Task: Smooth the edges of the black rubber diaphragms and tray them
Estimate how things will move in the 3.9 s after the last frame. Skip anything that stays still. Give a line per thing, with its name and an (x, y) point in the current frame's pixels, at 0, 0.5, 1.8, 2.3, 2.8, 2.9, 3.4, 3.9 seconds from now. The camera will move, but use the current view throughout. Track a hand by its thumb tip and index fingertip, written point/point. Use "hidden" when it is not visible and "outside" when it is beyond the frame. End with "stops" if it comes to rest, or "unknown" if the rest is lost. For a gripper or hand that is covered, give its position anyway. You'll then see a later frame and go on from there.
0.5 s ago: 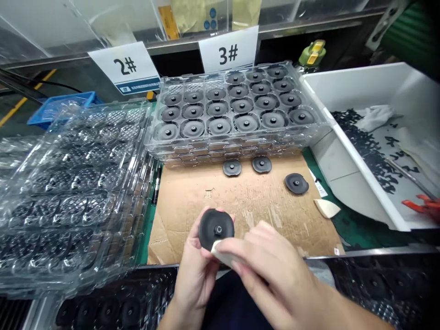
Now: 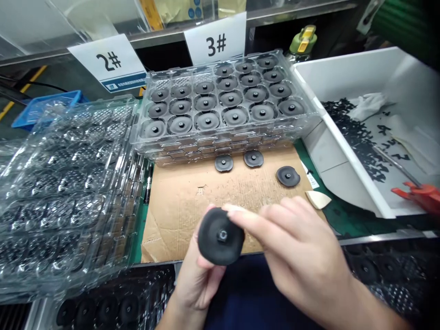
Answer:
black rubber diaphragm: (221, 237) (229, 243) (215, 228) (209, 227) (210, 225) (210, 236) (215, 245) (230, 253)
white wedge-shaped smoothing pad: (232, 210) (236, 195) (219, 200) (239, 203) (191, 240) (222, 255) (245, 205) (226, 239)
left hand: (222, 251)/(213, 210) (228, 252)/(229, 214) (206, 240)/(209, 209) (192, 241)/(201, 207) (208, 235)/(209, 211) (210, 246)/(207, 212) (196, 253)/(215, 218) (216, 250)/(228, 217)
right hand: (259, 233)/(236, 220) (253, 205)/(231, 197) (235, 206)/(215, 201) (244, 211)/(233, 192) (218, 254)/(193, 233) (238, 263)/(212, 252) (254, 207)/(240, 194) (261, 247)/(229, 234)

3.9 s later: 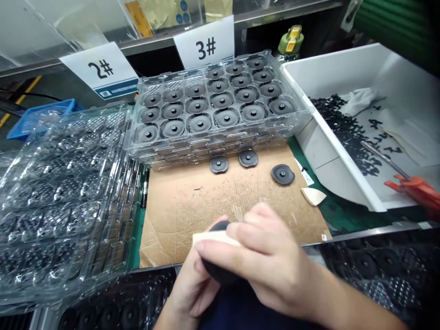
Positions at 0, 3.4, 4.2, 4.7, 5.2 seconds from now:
black rubber diaphragm: (221, 254) (212, 240) (192, 235) (209, 244) (219, 250)
white wedge-shaped smoothing pad: (213, 240) (176, 277) (188, 261) (212, 220) (210, 213)
left hand: (207, 252)/(221, 218) (204, 246)/(216, 224) (193, 240)/(197, 216) (203, 250)/(204, 216) (210, 255)/(221, 224)
right hand: (249, 247)/(216, 236) (208, 257)/(180, 256) (198, 258)/(176, 249) (238, 241)/(213, 230) (236, 222)/(212, 221)

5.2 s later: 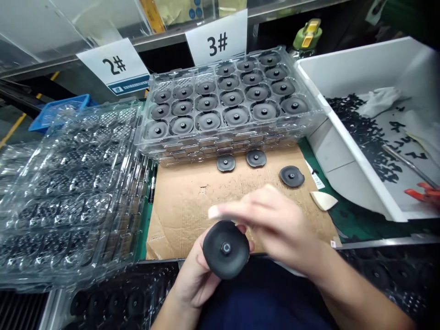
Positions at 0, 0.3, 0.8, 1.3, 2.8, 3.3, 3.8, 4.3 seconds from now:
black rubber diaphragm: (225, 249) (221, 247) (228, 249) (221, 258) (208, 228) (248, 231) (246, 260) (254, 262)
white wedge-shaped smoothing pad: (219, 213) (240, 223) (232, 222) (190, 247) (259, 207) (251, 198) stops
left hand: (217, 254)/(228, 224) (203, 253)/(224, 220) (221, 253)/(231, 233) (211, 241)/(222, 221) (190, 236)/(204, 206) (250, 252)/(226, 206) (262, 291)/(224, 204) (265, 294)/(229, 210)
right hand: (245, 224)/(220, 221) (250, 222)/(235, 218) (243, 229)/(217, 227) (222, 248)/(195, 247) (261, 208)/(253, 198) (274, 218)/(267, 205) (263, 273)/(251, 261) (275, 274)/(269, 266)

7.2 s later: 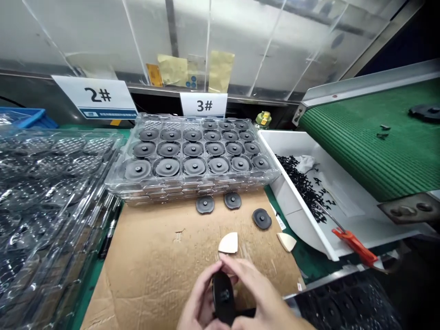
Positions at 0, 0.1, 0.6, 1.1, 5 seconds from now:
black rubber diaphragm: (223, 297) (201, 289) (166, 287) (196, 290) (189, 295)
white wedge-shaped smoothing pad: (229, 243) (229, 243) (224, 235) (197, 327) (226, 269)
left hand: (224, 324)/(221, 266) (196, 306)/(198, 261) (150, 305)/(163, 263) (199, 303)/(198, 263) (166, 309)/(184, 271)
right hand: outside/(216, 258) (216, 308)/(218, 249) (222, 247)/(216, 237) (203, 313)/(181, 311) unknown

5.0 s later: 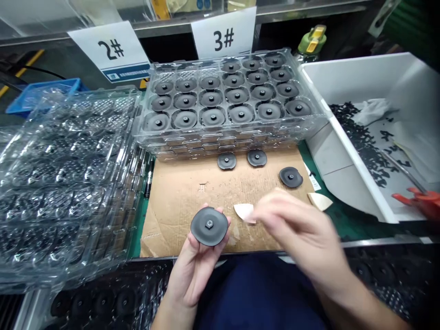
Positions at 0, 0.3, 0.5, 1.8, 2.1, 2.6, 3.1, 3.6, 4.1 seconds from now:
black rubber diaphragm: (209, 225) (205, 223) (206, 224) (216, 249) (209, 246) (211, 240) (212, 235) (209, 228) (205, 235)
white wedge-shaped smoothing pad: (243, 212) (242, 211) (244, 205) (199, 232) (236, 223) (219, 225) (225, 199) (234, 204) (186, 251)
left hand: (190, 231)/(204, 208) (188, 228)/(201, 207) (189, 231)/(198, 206) (216, 247)/(217, 219) (204, 254)/(211, 217) unknown

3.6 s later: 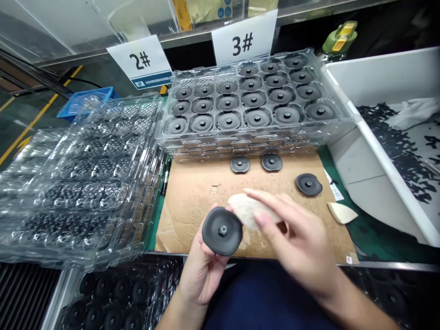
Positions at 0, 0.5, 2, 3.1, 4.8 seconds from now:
black rubber diaphragm: (222, 231) (218, 238) (232, 250) (226, 232) (246, 286)
white wedge-shaped smoothing pad: (247, 210) (202, 251) (265, 217) (224, 229) (231, 280)
left hand: (212, 241)/(217, 211) (215, 249)/(212, 215) (207, 258)/(231, 222) (213, 240)/(217, 211) (227, 289)/(246, 236)
right hand: (251, 224)/(238, 202) (234, 268)/(208, 246) (271, 218)/(260, 206) (252, 231)/(230, 220) (267, 271)/(231, 267)

